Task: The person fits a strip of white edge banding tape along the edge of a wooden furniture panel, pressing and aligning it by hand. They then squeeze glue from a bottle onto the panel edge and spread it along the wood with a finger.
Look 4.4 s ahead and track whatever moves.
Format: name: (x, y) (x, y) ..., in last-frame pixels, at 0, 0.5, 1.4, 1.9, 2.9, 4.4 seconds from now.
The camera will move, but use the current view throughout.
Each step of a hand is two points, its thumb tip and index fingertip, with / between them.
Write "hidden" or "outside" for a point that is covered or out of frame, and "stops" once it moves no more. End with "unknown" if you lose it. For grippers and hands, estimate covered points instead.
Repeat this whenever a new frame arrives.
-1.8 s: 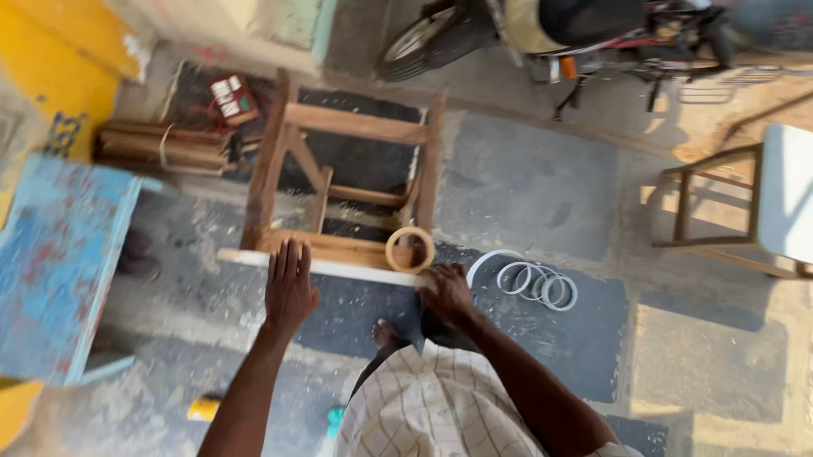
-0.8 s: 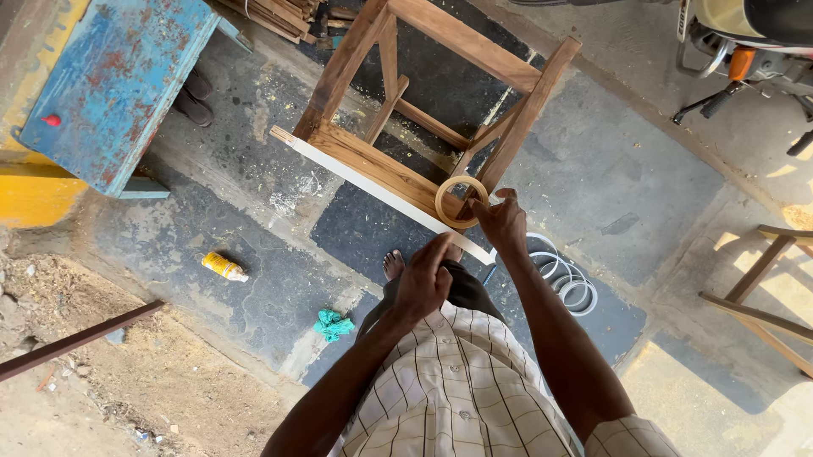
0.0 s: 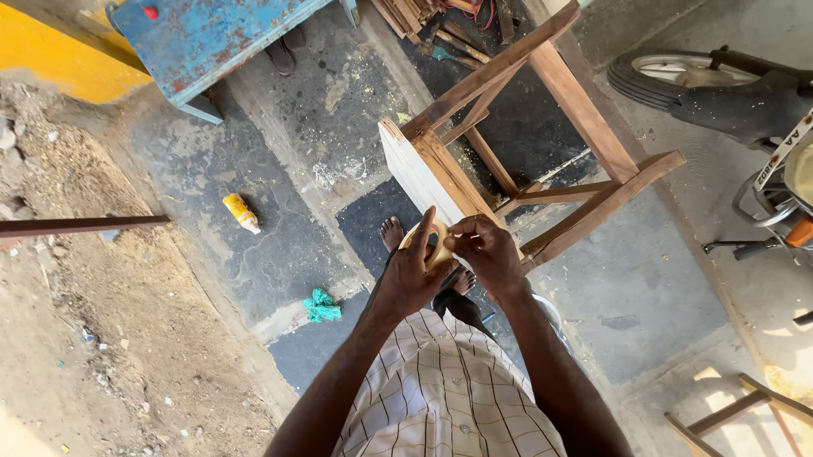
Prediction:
roll of beige masking tape: (428, 242) (390, 194) (385, 183) (392, 208) (408, 212) (400, 237)
white edge banding strip: (438, 197) (438, 197) (433, 190) (421, 167) (433, 189) (427, 180)
left hand: (454, 265)/(427, 206) (418, 175)/(419, 185) (418, 164)/(418, 173) (417, 192)/(419, 193) (432, 195)/(430, 203) (417, 201)/(424, 208)
right hand: (449, 243)/(451, 231) (431, 156)/(437, 162) (420, 160)/(417, 160) (403, 152)/(424, 144) (438, 174)/(446, 180) (414, 178)/(437, 166)

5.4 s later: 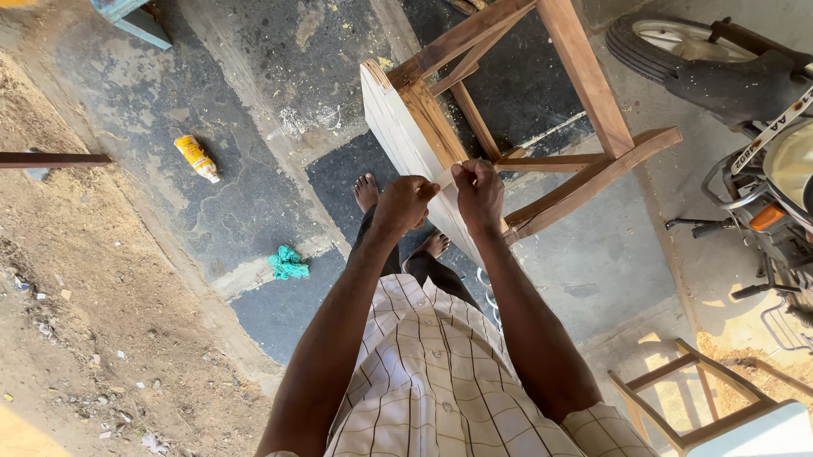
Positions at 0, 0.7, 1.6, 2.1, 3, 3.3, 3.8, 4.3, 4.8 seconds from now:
roll of beige masking tape: (414, 209) (411, 209) (400, 236) (439, 241) (426, 223) (426, 226) (411, 256) (443, 260) (439, 250)
white edge banding strip: (438, 175) (443, 188) (443, 174) (447, 187) (456, 206) (456, 205) (450, 191) (458, 208) (458, 208)
left hand: (439, 186)/(434, 195) (439, 176)/(437, 187) (416, 198)/(421, 204) (447, 251)/(436, 198) (454, 196)/(452, 205) (456, 196)/(454, 207) (432, 218)/(435, 225) (449, 274)/(436, 220) (461, 227)/(458, 231)
right hand: (453, 164)/(460, 171) (436, 174)/(439, 169) (426, 172)/(444, 157) (450, 244)/(455, 239) (452, 191)/(443, 186) (458, 181)/(456, 179) (431, 196)/(456, 178) (462, 261)/(465, 244) (477, 209)/(482, 213)

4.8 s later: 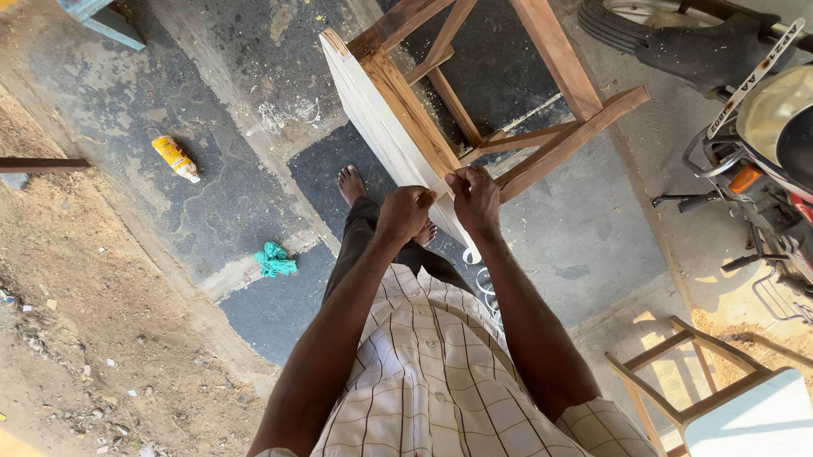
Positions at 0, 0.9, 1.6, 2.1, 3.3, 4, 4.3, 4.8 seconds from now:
roll of beige masking tape: (414, 218) (416, 217) (410, 263) (444, 251) (436, 255) (422, 228) (425, 228) (422, 275)
white edge banding strip: (432, 178) (441, 195) (432, 175) (451, 210) (451, 210) (450, 212) (455, 213) (449, 204)
left hand: (434, 193)/(432, 199) (438, 192)/(440, 200) (424, 237)/(424, 228) (448, 268)/(434, 218) (455, 244)/(445, 245) (445, 206)/(441, 215) (448, 202)/(445, 213) (441, 241)/(443, 259)
right hand: (449, 174)/(455, 178) (440, 174)/(445, 172) (424, 182)/(450, 161) (453, 249)/(458, 248) (462, 226)/(472, 230) (448, 195)/(446, 200) (453, 190)/(455, 192) (438, 207)/(457, 204)

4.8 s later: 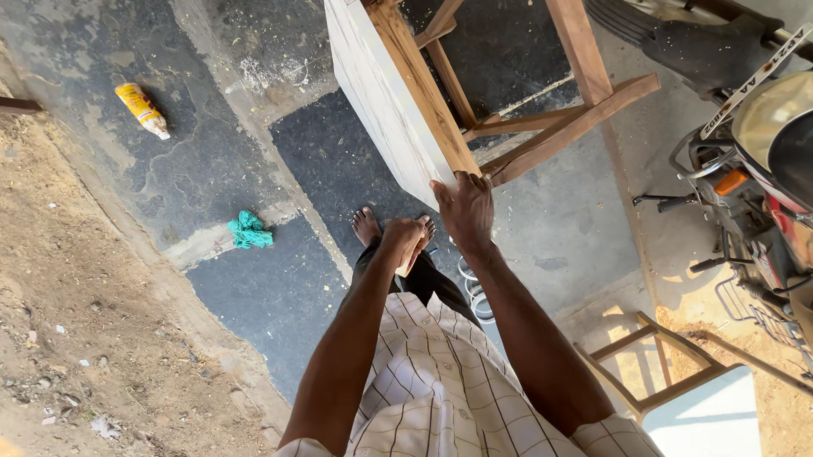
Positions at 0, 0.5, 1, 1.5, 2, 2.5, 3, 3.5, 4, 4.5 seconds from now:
roll of beige masking tape: (410, 251) (406, 239) (444, 247) (423, 209) (425, 213) (429, 243) (421, 239) (442, 253) (425, 228) (425, 219)
white edge banding strip: (447, 178) (461, 200) (458, 197) (453, 191) (453, 195) (450, 182) (461, 198) (461, 208) stops
left hand: (433, 217)/(434, 236) (421, 238)/(415, 203) (466, 243)/(457, 240) (443, 187)/(440, 191) (448, 188)/(443, 199) (437, 195)/(441, 203) (431, 247)/(420, 212) (465, 240)/(451, 236) (445, 208)/(442, 203) (447, 207)/(444, 210)
right hand: (435, 180)/(455, 179) (447, 215)/(472, 186) (475, 224)/(478, 224) (459, 166)/(461, 172) (460, 182)/(453, 180) (441, 185)/(459, 185) (453, 206)/(474, 179) (475, 222)/(481, 226) (463, 187)/(467, 198) (452, 197)/(455, 197)

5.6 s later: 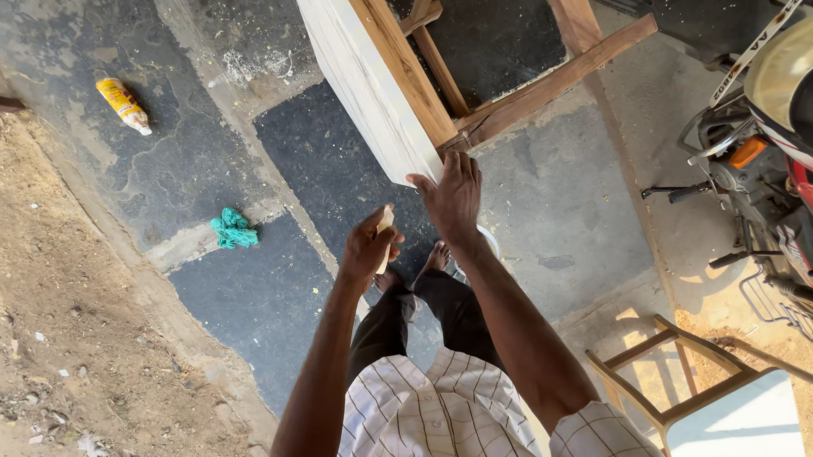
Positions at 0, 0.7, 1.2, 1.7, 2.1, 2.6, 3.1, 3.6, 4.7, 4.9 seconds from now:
roll of beige masking tape: (384, 237) (405, 213) (387, 171) (382, 155) (385, 158) (388, 144) (398, 145) (378, 186) (391, 174) (388, 162)
left hand: (393, 230)/(394, 208) (440, 236)/(436, 223) (432, 169)/(422, 167) (421, 156)/(417, 153) (426, 157)/(412, 164) (428, 157)/(418, 152) (432, 145)/(422, 148) (385, 158)/(392, 169) (431, 174)/(413, 174) (431, 164)/(415, 163)
right hand: (410, 179)/(447, 156) (447, 223)/(459, 220) (462, 132)/(459, 140) (452, 127)/(449, 131) (455, 132)/(455, 137) (443, 127)/(442, 137) (437, 152)/(441, 145) (424, 140)/(450, 128) (453, 150)/(455, 148) (450, 131)/(449, 128)

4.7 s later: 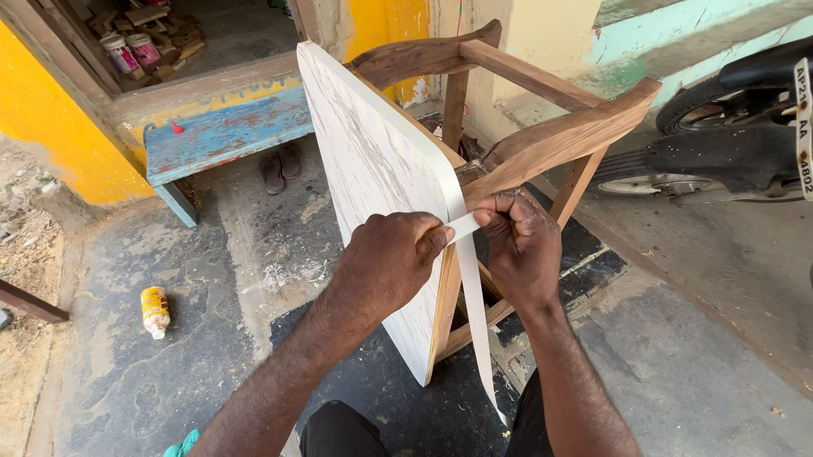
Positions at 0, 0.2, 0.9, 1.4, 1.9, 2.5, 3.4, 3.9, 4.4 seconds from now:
roll of beige masking tape: (396, 258) (393, 244) (387, 241) (402, 231) (374, 281) (408, 343) (376, 220) (384, 229) (401, 227)
white edge banding strip: (462, 235) (457, 227) (456, 226) (468, 225) (474, 228) (504, 221) (456, 217) (461, 219) (472, 211)
left hand: (452, 238)/(430, 257) (448, 221)/(429, 236) (445, 229)/(428, 236) (454, 218)/(439, 227) (383, 242)/(395, 263) (432, 351)/(415, 296) (439, 216)/(428, 217) (439, 214)/(425, 222) (447, 207)/(441, 212)
right hand: (479, 212)/(481, 210) (470, 196)/(469, 196) (464, 204)/(458, 203) (472, 222)/(469, 216) (432, 211)/(467, 214) (515, 307)/(514, 285) (468, 191)/(466, 195) (458, 193)/(453, 196) (456, 209)/(461, 210)

